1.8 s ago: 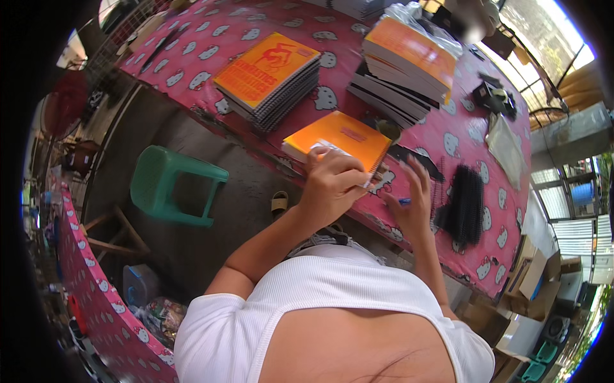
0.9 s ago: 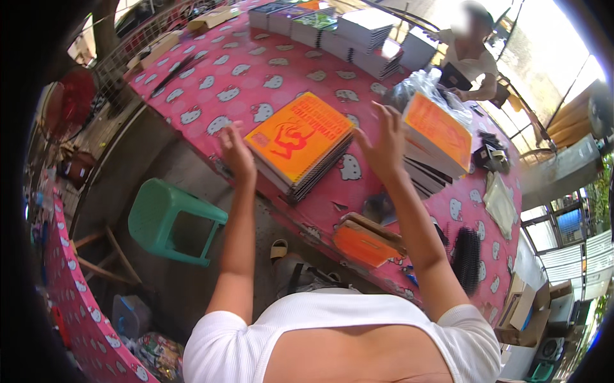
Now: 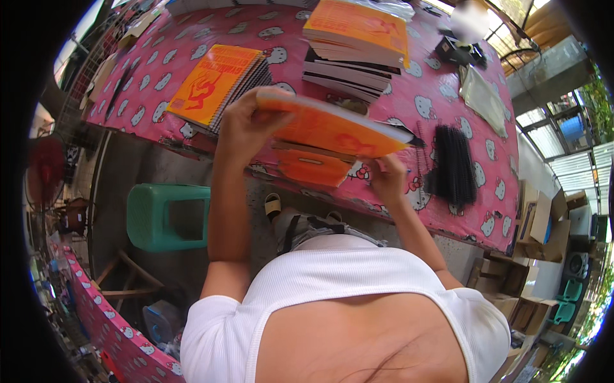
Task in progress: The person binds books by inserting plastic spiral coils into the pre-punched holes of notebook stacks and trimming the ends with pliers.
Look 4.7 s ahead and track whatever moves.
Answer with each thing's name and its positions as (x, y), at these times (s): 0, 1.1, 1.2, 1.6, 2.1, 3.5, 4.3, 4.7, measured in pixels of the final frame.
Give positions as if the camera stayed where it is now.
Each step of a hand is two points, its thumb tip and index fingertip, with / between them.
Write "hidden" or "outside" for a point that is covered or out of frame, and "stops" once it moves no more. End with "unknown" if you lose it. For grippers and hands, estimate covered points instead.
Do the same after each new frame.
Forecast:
orange notebook: (336, 126) (304, 146) (304, 146) (301, 145) (295, 147) (335, 148) (324, 143) (307, 126)
worn blue slipper: (347, 103) (347, 103) (347, 103) (347, 103) (347, 103) (350, 106) (316, 98) (325, 107)
black spiral coil: (418, 158) (388, 154) (380, 148) (380, 151) (367, 150) (350, 134) (329, 132) (328, 113)
left hand: (291, 117)/(282, 90) (362, 155)/(362, 145) (361, 155)/(360, 147) (360, 155)/(357, 144) (362, 158)/(354, 149) (314, 143)/(299, 129) (277, 133)/(268, 118) (277, 110)/(256, 101)
right hand: (364, 160)/(365, 150) (384, 159)/(382, 142) (382, 154)/(381, 139) (380, 157)/(376, 149) (372, 152)/(373, 144) (353, 128)/(341, 106) (322, 121)/(311, 104) (381, 178)/(386, 146)

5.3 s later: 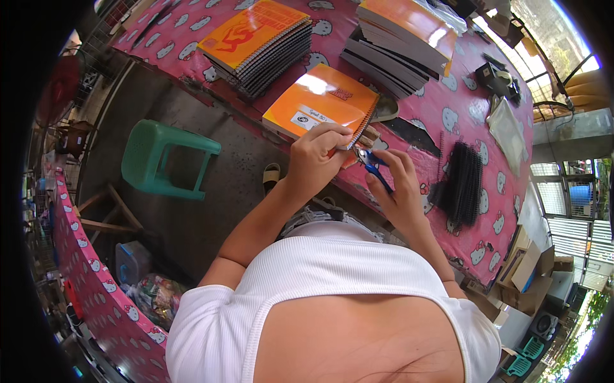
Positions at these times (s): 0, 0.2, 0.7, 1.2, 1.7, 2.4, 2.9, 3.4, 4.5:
orange notebook: (321, 105) (321, 108) (246, 29) (253, 32) stops
orange notebook: (410, 23) (410, 23) (410, 23) (406, 23) (378, 84) (345, 124) (332, 120) stops
blue-handled pliers: (372, 167) (365, 178) (395, 179) stops
black spiral coil: (364, 122) (364, 123) (269, 45) stops
left hand: (345, 144)/(347, 139) (342, 146)/(344, 141) (194, 28)/(187, 41) (197, 39)/(191, 35) (336, 73)/(327, 57) (324, 117)/(281, 74) (385, 143)/(389, 131) (387, 141)/(389, 132) (382, 139)/(378, 127)
right hand: (370, 174)/(379, 152) (380, 172)/(359, 176) (399, 152)/(410, 140) (444, 46)/(446, 62) (392, 136)/(401, 117) (432, 148)/(445, 134) (407, 149)/(408, 136) (404, 141)/(399, 135) (396, 144)/(402, 129)

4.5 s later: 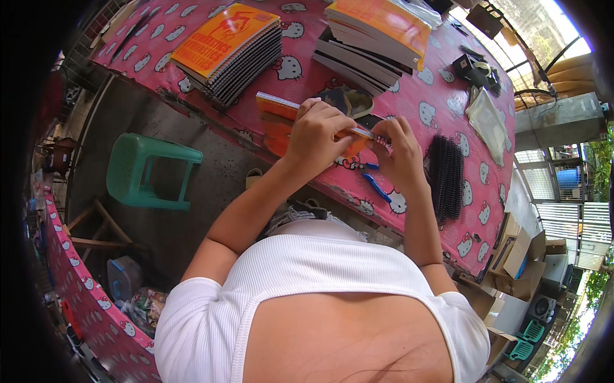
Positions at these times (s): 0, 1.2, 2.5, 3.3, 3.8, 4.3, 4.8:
orange notebook: (301, 120) (299, 121) (323, 126) (291, 110) (293, 106) (294, 105) outside
blue-handled pliers: (372, 179) (372, 179) (372, 179) (371, 175) (348, 167) (367, 175) (376, 183)
worn blue slipper: (345, 102) (370, 115) (333, 78) (358, 113) stops
black spiral coil: (376, 140) (379, 141) (379, 141) (330, 123) (333, 122) (332, 124) (341, 41)
left hand: (356, 138)/(351, 126) (349, 136)/(336, 116) (284, 104)/(274, 87) (318, 148)/(316, 138) (315, 147)/(316, 141) (317, 145)/(310, 141) (166, 69)/(161, 61)
right hand: (370, 142)/(376, 127) (378, 131)/(374, 110) (332, 97)/(324, 81) (363, 183)/(372, 163) (345, 177)/(354, 154) (359, 182)/(366, 167) outside

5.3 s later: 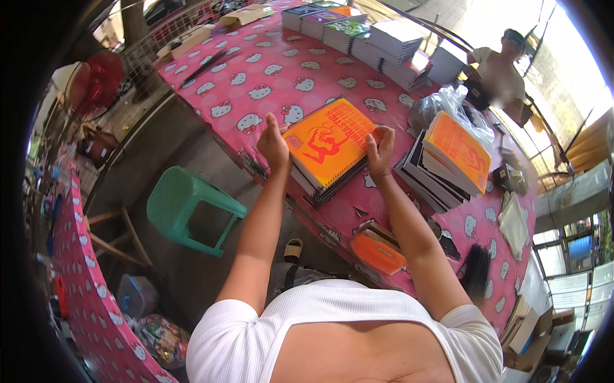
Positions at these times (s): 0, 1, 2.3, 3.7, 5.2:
orange notebook: (459, 149) (441, 220) (403, 244) (417, 247) (414, 247)
left hand: (264, 116)/(285, 124) (395, 205)/(399, 174) (371, 220)/(373, 192) (425, 257)/(426, 250) (420, 258)/(426, 252)
right hand: (364, 135)/(376, 125) (439, 228)/(453, 231) (404, 260)/(410, 250) (441, 259)/(441, 251) (435, 262)/(441, 253)

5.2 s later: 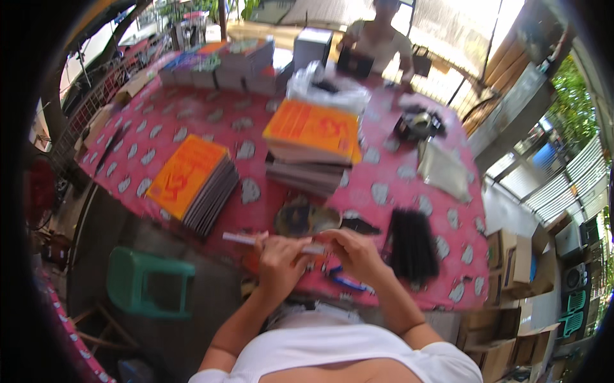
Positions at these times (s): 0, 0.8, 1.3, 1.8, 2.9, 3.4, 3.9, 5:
orange notebook: (269, 247) (280, 245) (271, 248) (276, 248) (292, 248) (281, 243) (287, 240) (250, 237)
blue-handled pliers: (345, 280) (345, 280) (345, 280) (345, 280) (345, 280) (345, 280) (345, 280) (304, 278)
worn blue slipper: (307, 219) (307, 219) (307, 219) (303, 210) (314, 210) (272, 213) (274, 205) (302, 207)
black spiral coil: (324, 245) (332, 248) (330, 251) (353, 256) (353, 256) (353, 256) (285, 234) (284, 238)
left hand: (308, 254)/(308, 246) (314, 254)/(319, 248) (310, 255)/(307, 237) (305, 257)/(297, 240) (269, 239)/(253, 228) (255, 235)/(235, 220) (242, 238)/(238, 225) (279, 265)/(273, 260)
right hand: (329, 252)/(328, 241) (330, 252)/(330, 238) (329, 256)/(331, 238) (325, 226)/(324, 206) (309, 224)/(296, 200) (291, 225)/(277, 206) (288, 216)/(286, 197) (305, 289)/(308, 266)

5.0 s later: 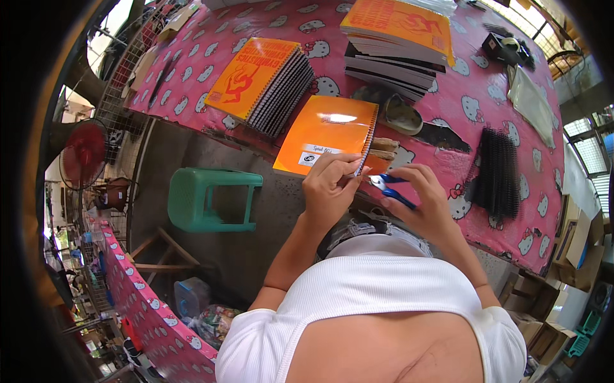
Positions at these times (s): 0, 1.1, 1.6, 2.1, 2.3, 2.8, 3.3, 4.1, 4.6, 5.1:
orange notebook: (328, 136) (249, 76) stops
orange notebook: (398, 24) (398, 24) (433, 25) (373, 125) (352, 149) (358, 143) stops
blue-handled pliers: (390, 188) (436, 178) (436, 178) (436, 178) (436, 178) (436, 178) (436, 178) (436, 178) (436, 178) hidden
black spiral coil: (368, 140) (275, 83) stops
black spiral coil: hidden hidden hidden hidden hidden hidden (467, 156) (483, 157) (440, 179) (377, 184)
left hand: (361, 170)/(356, 163) (203, 84)/(194, 90) (206, 82)/(188, 87) (313, 125)/(311, 108) (319, 151)/(292, 127) (344, 153)/(294, 113) (362, 154)/(351, 122) (393, 147)/(392, 123) (432, 186)/(438, 172) (370, 188)/(363, 181)
right hand: (388, 201)/(395, 174) (466, 81)/(475, 77) (472, 42)/(482, 43) (406, 147)/(409, 125) (396, 172)/(398, 145) (501, 136)/(511, 138) (486, 134)/(490, 133) (501, 134)/(508, 128) (438, 189)/(445, 178) (375, 193)/(370, 180)

